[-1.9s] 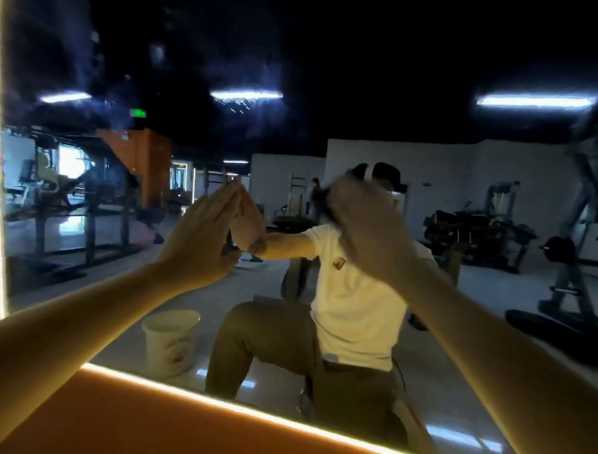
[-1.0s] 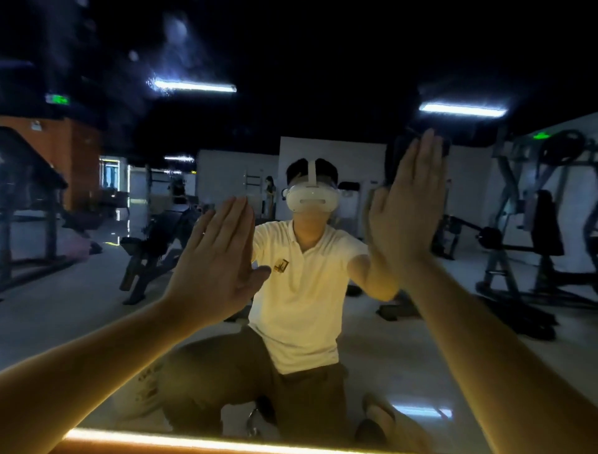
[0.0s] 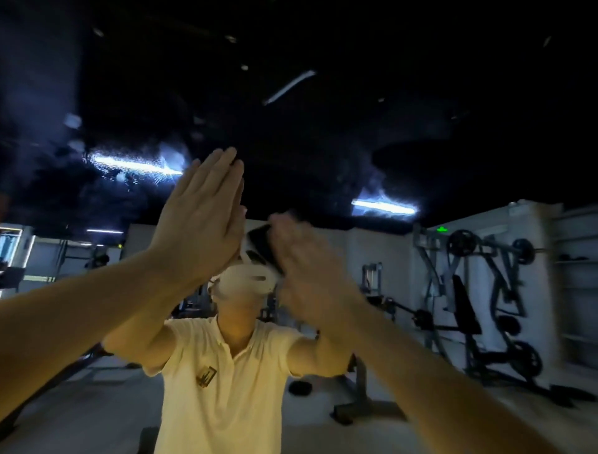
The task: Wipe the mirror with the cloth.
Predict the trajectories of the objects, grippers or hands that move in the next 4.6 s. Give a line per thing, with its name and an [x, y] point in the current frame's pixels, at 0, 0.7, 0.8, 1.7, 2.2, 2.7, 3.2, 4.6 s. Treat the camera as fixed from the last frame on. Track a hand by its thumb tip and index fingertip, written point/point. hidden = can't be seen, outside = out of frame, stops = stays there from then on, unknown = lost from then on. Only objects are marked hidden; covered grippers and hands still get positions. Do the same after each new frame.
black cloth: [266, 243] [314, 159] [379, 150] [325, 149] [250, 143] [203, 215] [177, 311] [219, 435]
left hand: [241, 201]/[231, 162] [241, 189]/[227, 142] [249, 191]/[232, 141] [231, 194]/[217, 145] [153, 262]/[128, 203] [141, 285]/[112, 209] [97, 317]/[98, 244] [89, 417]/[61, 350]
right hand: [284, 275]/[280, 225] [321, 190]/[320, 146] [381, 172]/[397, 142] [314, 171]/[335, 137] [252, 167]/[254, 123] [232, 241]/[203, 195] [215, 340]/[174, 306] outside/[224, 419]

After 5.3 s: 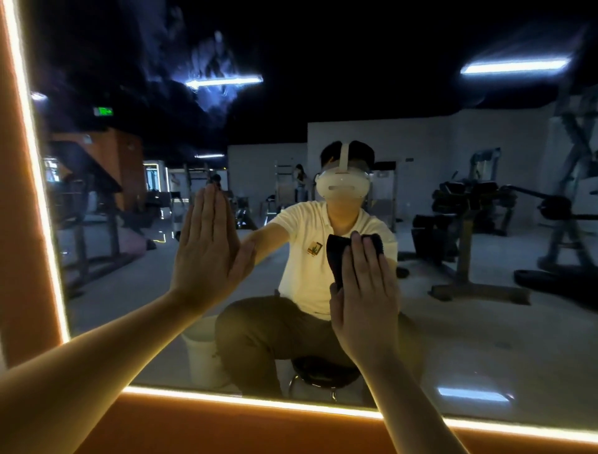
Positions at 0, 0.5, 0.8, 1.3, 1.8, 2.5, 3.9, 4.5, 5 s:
black cloth: [348, 255] [308, 250] [196, 308] [243, 233] [259, 225] [263, 159] [307, 44] outside [131, 34]
left hand: [253, 238]/[218, 193] [185, 289]/[151, 239] [152, 286]/[143, 250] [148, 283]/[143, 248] [137, 274]/[132, 245] [151, 274]/[128, 242] [153, 136]/[126, 90] [139, 89]/[118, 47] [71, 10]/outside
right hand: [343, 283]/[355, 244] [295, 268]/[319, 236] [167, 338]/[156, 304] [233, 256]/[251, 224] [260, 244]/[270, 208] [253, 182]/[277, 147] [281, 60]/[318, 20] [291, 20]/outside [144, 68]/[118, 13]

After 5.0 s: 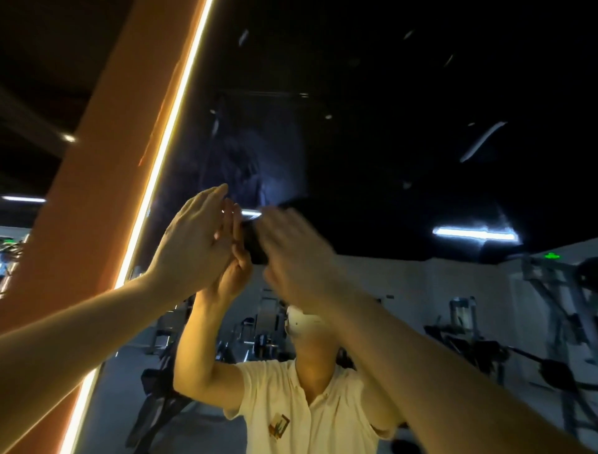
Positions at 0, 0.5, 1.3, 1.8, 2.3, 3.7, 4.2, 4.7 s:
black cloth: [265, 229] [235, 228] [419, 198] [361, 267] [417, 237] hidden hidden [290, 34]
left hand: [228, 211]/[228, 188] [257, 267]/[224, 220] [336, 273]/[289, 189] [367, 294]/[309, 203] [365, 296]/[311, 205] unknown
right hand: [267, 257]/[260, 212] [240, 233]/[228, 200] [419, 217]/[427, 181] [362, 298]/[368, 246] [403, 265]/[417, 222] unknown

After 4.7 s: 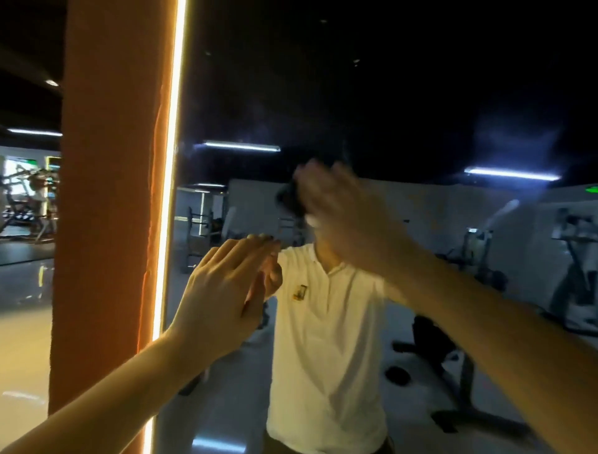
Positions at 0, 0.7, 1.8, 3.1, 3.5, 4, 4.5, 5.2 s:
black cloth: [295, 197] [445, 193] [410, 191] [527, 221] [397, 239] outside [360, 271] [325, 294]
left hand: [259, 269]/[270, 245] [353, 257]/[351, 237] [395, 213]/[408, 157] [553, 270]/[544, 212] [416, 268]/[393, 225] outside [392, 295]/[356, 260] [351, 318]/[316, 287]
right hand: [327, 210]/[304, 179] [442, 210]/[460, 172] [536, 230]/[530, 191] outside outside outside outside [560, 335]/[554, 288]

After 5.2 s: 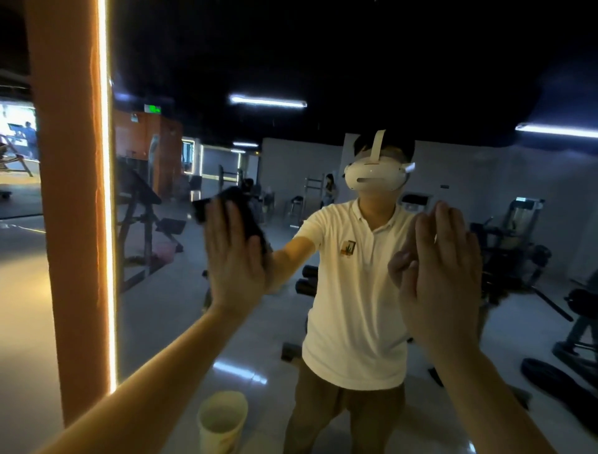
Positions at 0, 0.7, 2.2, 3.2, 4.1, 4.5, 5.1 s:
black cloth: [234, 215] [252, 284] [344, 321] [388, 346] [499, 380] [533, 359] outside
left hand: [260, 238]/[224, 208] [265, 306]/[252, 271] [347, 354]/[357, 318] [412, 396]/[401, 343] [530, 420]/[504, 372] [552, 403]/[537, 356] outside
right hand: [419, 256]/[431, 217] [501, 349]/[518, 297] [511, 370]/[517, 315] [548, 415]/[564, 360] outside outside outside

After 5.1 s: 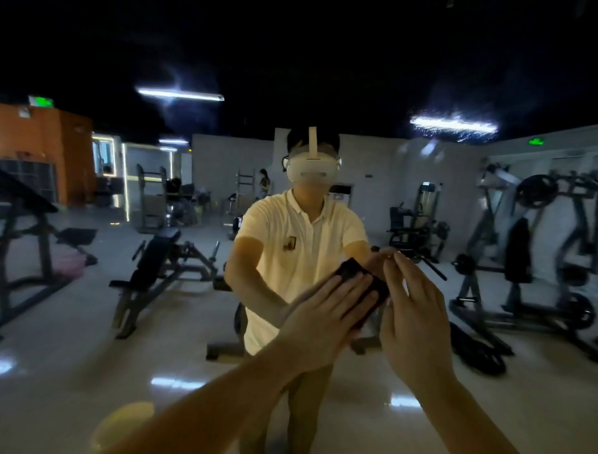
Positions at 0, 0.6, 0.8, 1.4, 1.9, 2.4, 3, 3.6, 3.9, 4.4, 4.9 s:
black cloth: [359, 288] [329, 189] [311, 177] [291, 135] [248, 78] [299, 93] [514, 140] [410, 136] [446, 173] [294, 188] [297, 209]
left hand: [357, 324]/[370, 286] [339, 224]/[337, 178] [315, 215]/[321, 168] [302, 178]/[305, 129] [279, 116]/[253, 64] [320, 127]/[299, 78] [514, 178]/[519, 131] [426, 175]/[418, 125] [443, 203]/[453, 155] [315, 213]/[294, 179] [316, 233]/[289, 194]
right hand: [387, 297]/[389, 262] [366, 228]/[379, 192] [377, 197]/[377, 168] [344, 169]/[357, 139] [342, 180]/[357, 142] [503, 200]/[508, 169] [494, 197]/[522, 164] [489, 207]/[512, 169] [498, 212]/[516, 174] [453, 220]/[468, 183] [475, 266]/[489, 225]

